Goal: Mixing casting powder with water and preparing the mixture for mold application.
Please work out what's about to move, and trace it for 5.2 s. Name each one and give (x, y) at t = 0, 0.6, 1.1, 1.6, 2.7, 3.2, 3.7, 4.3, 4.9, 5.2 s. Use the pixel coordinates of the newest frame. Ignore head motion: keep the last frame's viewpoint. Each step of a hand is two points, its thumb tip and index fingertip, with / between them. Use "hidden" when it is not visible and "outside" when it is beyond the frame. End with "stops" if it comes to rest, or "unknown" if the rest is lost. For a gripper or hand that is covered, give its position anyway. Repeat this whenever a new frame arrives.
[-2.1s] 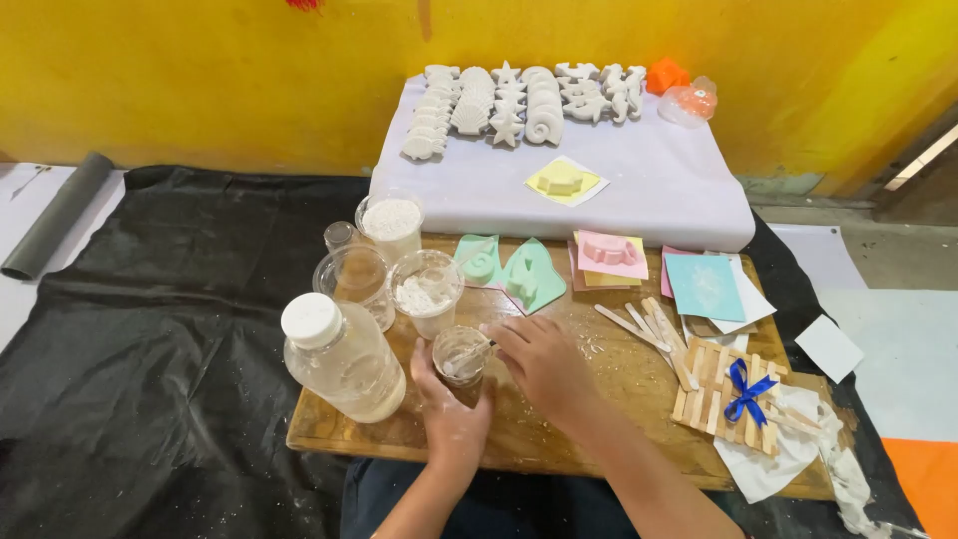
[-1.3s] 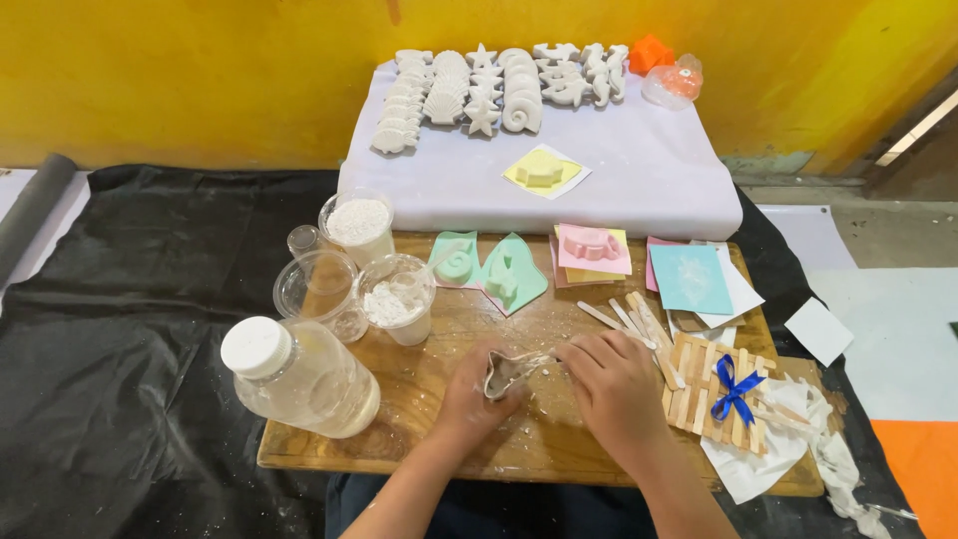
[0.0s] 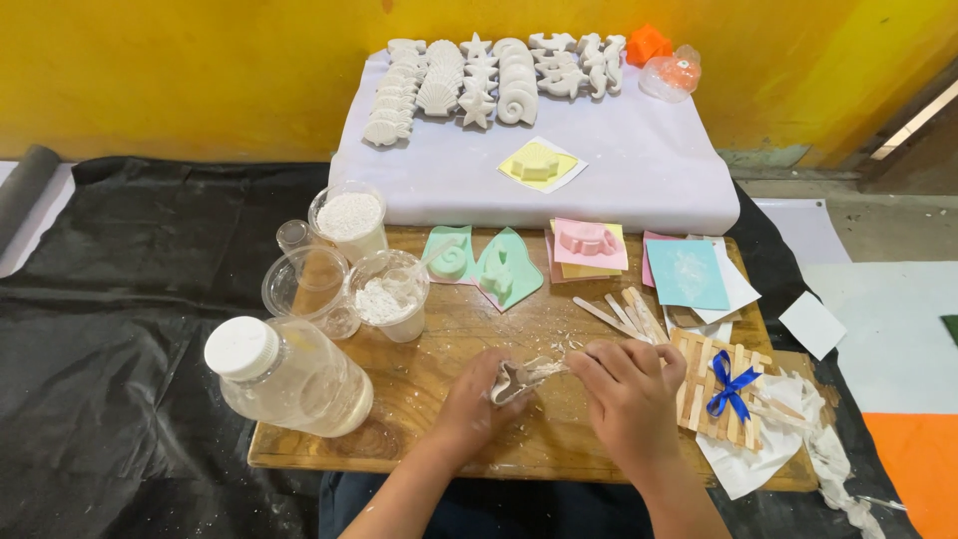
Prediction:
small clear mixing cup: (513, 383) (506, 375) (502, 370) (486, 357) (457, 299) stops
plaster-coated stirrer with black tip: (545, 371) (534, 357) (523, 362) (510, 338) (461, 277) stops
clear water bottle with white cap: (293, 379) (293, 379) (293, 379) (293, 379) (293, 379) (293, 379) (293, 379) (288, 375) (257, 376) (241, 374)
wooden popsicle stick: (602, 316) (602, 316) (602, 316) (602, 316) (602, 316) (602, 316) (627, 329) (624, 323) (604, 316) (572, 316)
left hand: (531, 397)/(517, 373) (532, 397)/(505, 352) (529, 390)/(504, 353) (514, 370)/(490, 337) (486, 361)/(427, 313) (495, 376)/(487, 386) (496, 413)/(484, 405) (354, 393)/(220, 395) (306, 405)/(182, 367) (290, 399)/(162, 364)
right hand: (603, 366)/(572, 370) (574, 348)/(558, 351) (548, 361)/(533, 358) (484, 390)/(520, 296) (452, 329)/(472, 245) (611, 350)/(588, 324) (641, 327)/(636, 335) (635, 341)/(636, 347) (627, 333)/(626, 341) (594, 334)/(588, 338)

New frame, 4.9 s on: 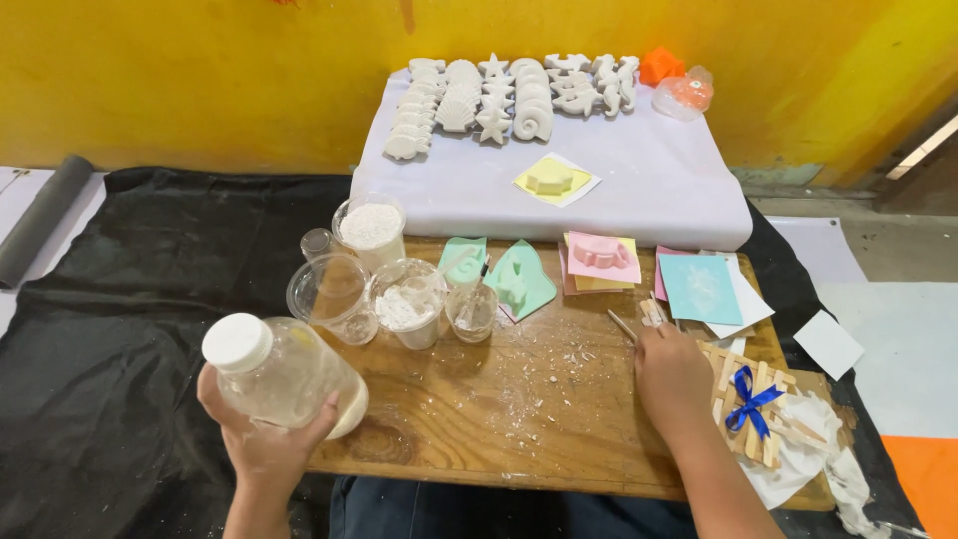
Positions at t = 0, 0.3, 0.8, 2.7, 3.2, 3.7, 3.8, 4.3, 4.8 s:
large clear plastic cup: (332, 298) (332, 298) (332, 298) hidden outside (516, 523) stops
wooden popsicle stick: (623, 326) (590, 326) (617, 313) (542, 341) (604, 359) (559, 351) (537, 362) (569, 381) (524, 391)
right hand: (643, 346)/(642, 354) (610, 346)/(604, 350) (635, 337)/(630, 344) (571, 353)/(567, 368) (613, 387)/(612, 390) (577, 361)/(575, 374) (559, 369)/(558, 381) (586, 402)/(588, 410) (556, 412)/(549, 412)

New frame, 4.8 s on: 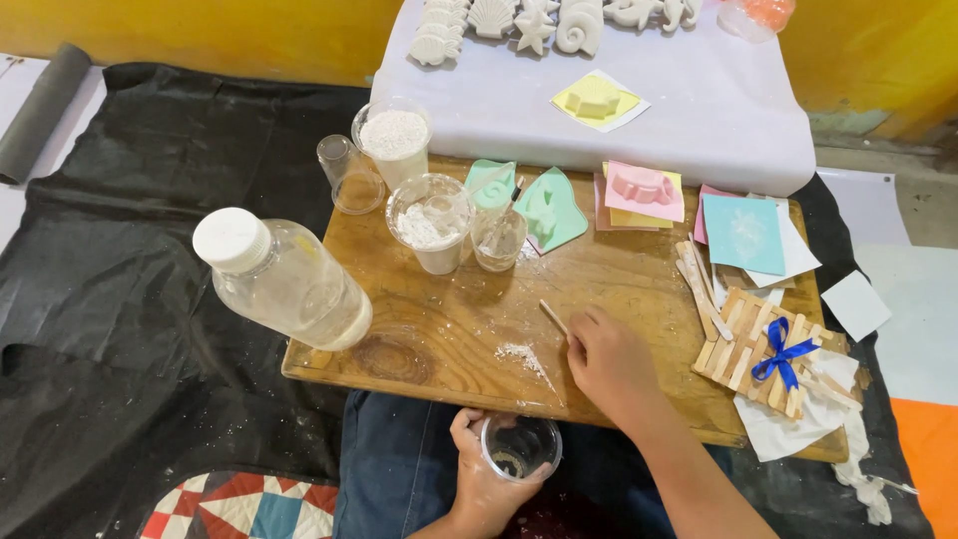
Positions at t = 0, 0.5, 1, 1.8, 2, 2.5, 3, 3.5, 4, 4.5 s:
large clear plastic cup: (519, 446) (519, 443) (519, 445) (505, 448) (511, 446) (504, 446) (499, 444) stops
wooden popsicle stick: (555, 319) (518, 304) (505, 402) (493, 403) (529, 289) (494, 418) (422, 296) (471, 428) (474, 283) (511, 344)
left hand: (552, 464)/(481, 415) (551, 465)/(482, 414) (552, 462)/(479, 411) (545, 464)/(474, 415) (543, 463)/(473, 413) (540, 456)/(466, 411) (533, 459)/(462, 407) (521, 450)/(449, 407) (522, 455)/(457, 406) (522, 452)/(458, 407)
right hand: (575, 346)/(567, 346) (548, 315)/(548, 324) (549, 390)/(554, 403) (533, 414)/(538, 420) (556, 315)/(551, 322) (534, 408)/(537, 416) (468, 313)/(452, 314) (492, 401)/(503, 408) (513, 308)/(501, 314) (556, 353)/(555, 367)

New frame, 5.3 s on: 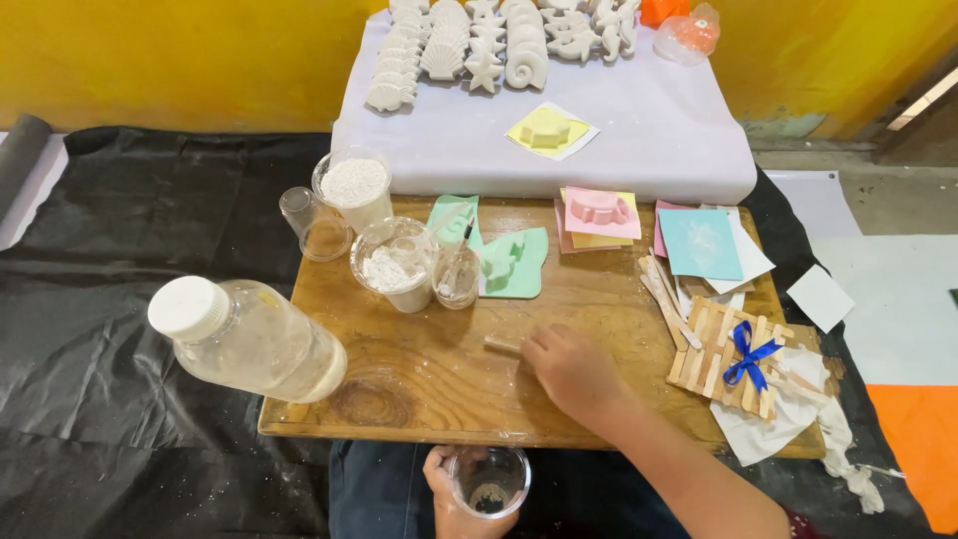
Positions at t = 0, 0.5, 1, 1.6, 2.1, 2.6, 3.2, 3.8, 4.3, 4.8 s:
small clear mixing cup: (457, 279) (457, 279) (457, 279) (457, 279) (457, 279) (457, 279) (457, 279) (457, 279) (507, 286) (534, 300)
plaster-coated stirrer with black tip: (463, 247) (463, 247) (463, 247) (463, 247) (463, 247) (463, 247) (463, 247) (463, 247) (511, 263) (539, 273)
large clear plastic cup: (489, 481) (489, 481) (490, 481) (500, 481) (502, 479) (497, 485) (420, 431) (386, 372) (389, 395) outside
wooden popsicle stick: (504, 347) (529, 274) (526, 401) (521, 406) (506, 408) (548, 375) (657, 274) (629, 301) stops
left hand: (524, 483)/(453, 447) (526, 487)/(450, 446) (526, 480)/(451, 449) (540, 490)/(466, 447) (540, 492)/(468, 446) (537, 502)/(461, 451) (472, 460)/(382, 411) (435, 376)/(335, 379) (297, 447)/(319, 395) outside
right hand: (541, 349)/(538, 358) (557, 294)/(549, 296) (563, 411)/(533, 398) (557, 434)/(549, 438) (540, 431)/(533, 434) (573, 404)/(572, 394) (653, 317)/(647, 320) (449, 324)/(482, 234) (483, 321)/(544, 233) (508, 329)/(580, 246)

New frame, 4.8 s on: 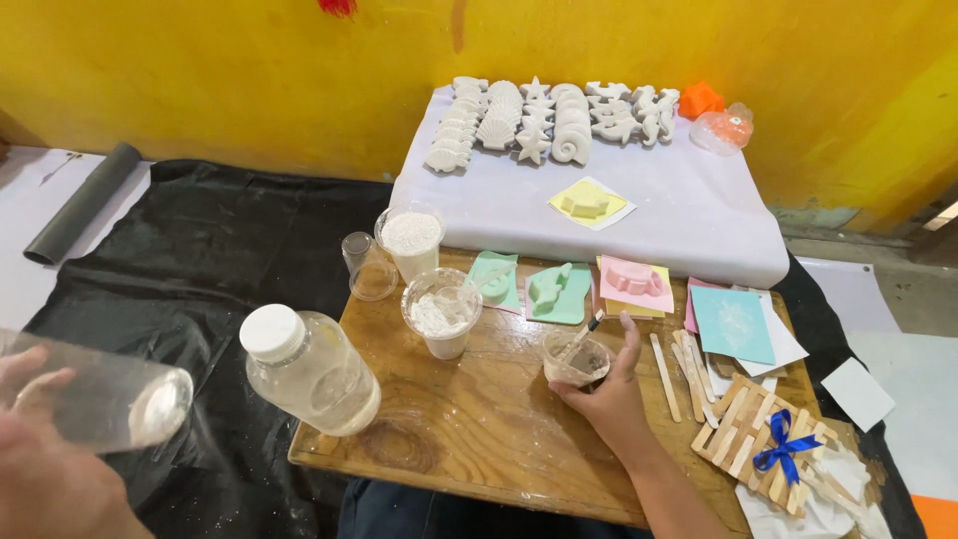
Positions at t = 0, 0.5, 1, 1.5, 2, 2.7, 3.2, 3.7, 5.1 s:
small clear mixing cup: (575, 361) (577, 361) (577, 362) (577, 359) (569, 385) (570, 390) (575, 406) (583, 416) (584, 434)
plaster-coated stirrer with black tip: (582, 335) (585, 335) (585, 335) (585, 334) (579, 360) (583, 361) (593, 403) (612, 412) (602, 419)
large clear plastic cup: (93, 397) (326, 301) (366, 302) stops
left hand: (19, 383)/(42, 364) (312, 313)/(298, 264) (359, 333)/(362, 267) (318, 334)/(321, 279) (458, 447)/(438, 431) (593, 426)/(558, 357) (592, 425)/(578, 378) (604, 437)/(581, 389) (600, 456)/(595, 411)
right hand: (548, 386)/(622, 314) (550, 386)/(621, 316) (550, 385)/(619, 315) (551, 385)/(619, 315) (545, 413)/(608, 335) (622, 381)/(615, 332) (623, 413)/(608, 397) (660, 440)/(644, 421) (657, 423)/(621, 415)

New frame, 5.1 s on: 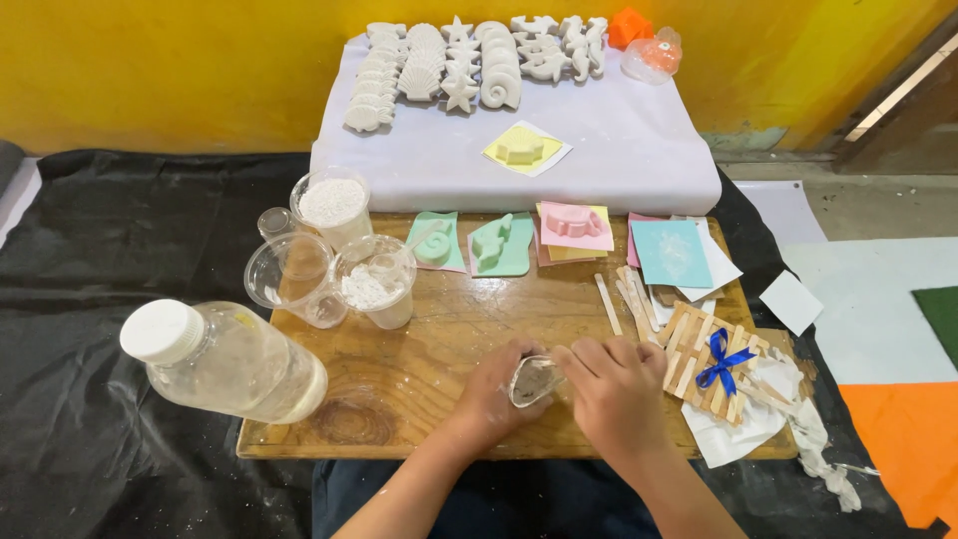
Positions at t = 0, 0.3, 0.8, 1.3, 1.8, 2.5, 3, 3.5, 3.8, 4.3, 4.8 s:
small clear mixing cup: (534, 380) (531, 386) (527, 378) (534, 381) (532, 381) (528, 390) (537, 397) (541, 405) (544, 405) (541, 396) (524, 383)
plaster-coated stirrer with black tip: (545, 364) (541, 369) (535, 367) (542, 386) (539, 361) (539, 373) (545, 379) (552, 384) (553, 378) (548, 389) (550, 376)
left hand: (547, 399)/(540, 357) (551, 395)/(544, 357) (542, 400)/(534, 357) (545, 404)/(532, 353) (544, 411)/(535, 353) (548, 404)/(539, 371) (553, 402)/(542, 364) (555, 404)/(543, 368) (551, 406)/(546, 370) (551, 400)/(542, 365) (541, 403)/(512, 352)
right hand: (594, 360)/(559, 358) (576, 365)/(561, 374) (567, 355)/(555, 375) (576, 370)/(567, 388) (559, 353)/(576, 375) (555, 371)/(569, 395) (581, 373)/(586, 401) (596, 387)/(598, 416) (575, 369)/(592, 399) (597, 397)/(575, 418) (652, 336)/(649, 338)

